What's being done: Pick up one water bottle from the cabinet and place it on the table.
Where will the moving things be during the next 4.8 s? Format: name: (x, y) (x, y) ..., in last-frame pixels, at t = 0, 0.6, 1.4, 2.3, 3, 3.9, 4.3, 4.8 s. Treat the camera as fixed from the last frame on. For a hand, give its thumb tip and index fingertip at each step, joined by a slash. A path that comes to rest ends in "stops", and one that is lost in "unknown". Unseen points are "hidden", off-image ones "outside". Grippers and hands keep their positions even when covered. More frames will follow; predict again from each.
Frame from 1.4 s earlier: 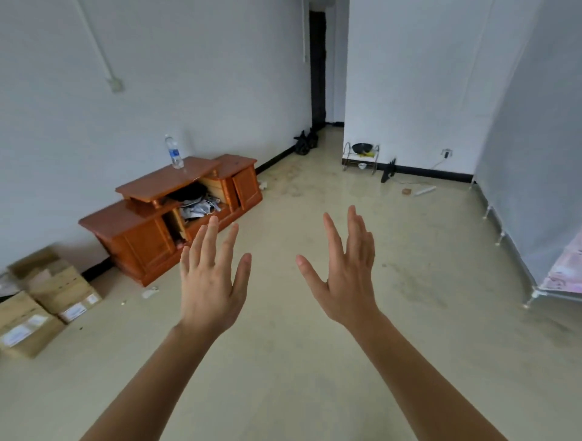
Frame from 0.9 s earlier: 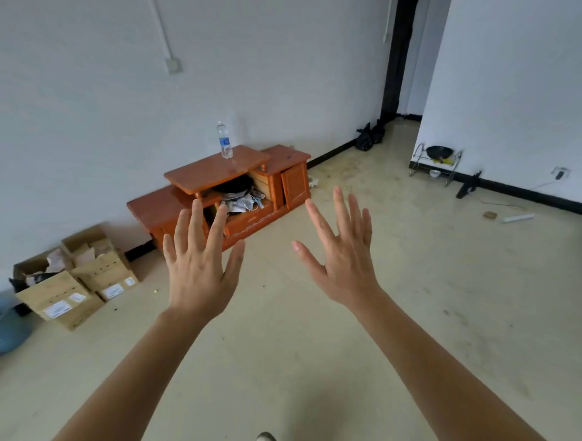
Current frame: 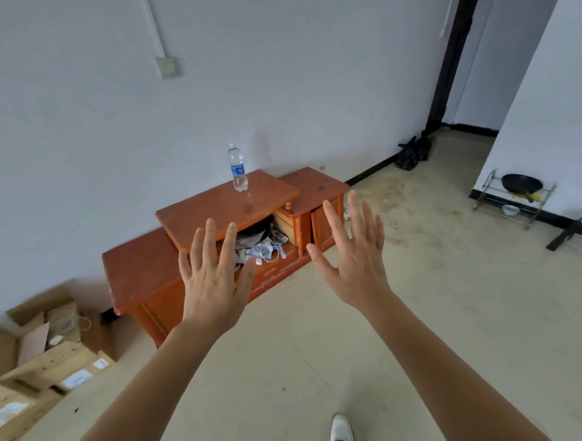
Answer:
clear water bottle with blue label: (237, 169) (237, 169) (237, 169) (242, 167) (257, 188) (260, 191) (267, 177) (259, 121)
left hand: (249, 257)/(230, 226) (242, 161)/(225, 146) (237, 155)/(218, 145) (248, 177)/(236, 172) (252, 192)/(248, 185) (257, 191)/(251, 186) (261, 177)/(258, 169) (250, 127)/(246, 112)
right hand: (311, 245)/(328, 203) (274, 153)/(278, 129) (251, 141)/(254, 126) (239, 154)/(244, 149) (261, 184)/(264, 172) (268, 190)/(263, 181) (274, 177)/(271, 166) (271, 124)/(265, 107)

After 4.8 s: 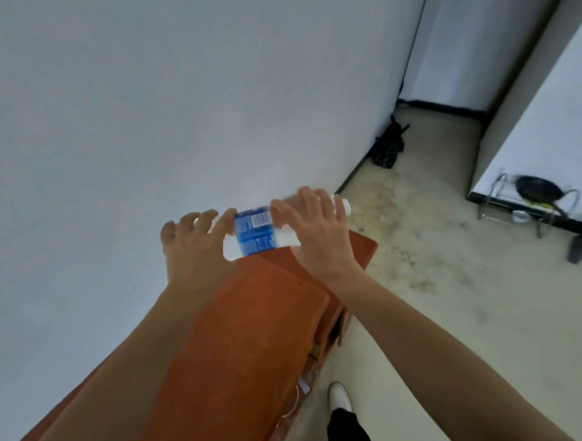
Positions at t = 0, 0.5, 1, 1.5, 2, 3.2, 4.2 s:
clear water bottle with blue label: (264, 229) outside hidden hidden hidden hidden hidden
left hand: (248, 256)/(225, 214) outside unknown
right hand: (299, 235)/(281, 199) outside unknown

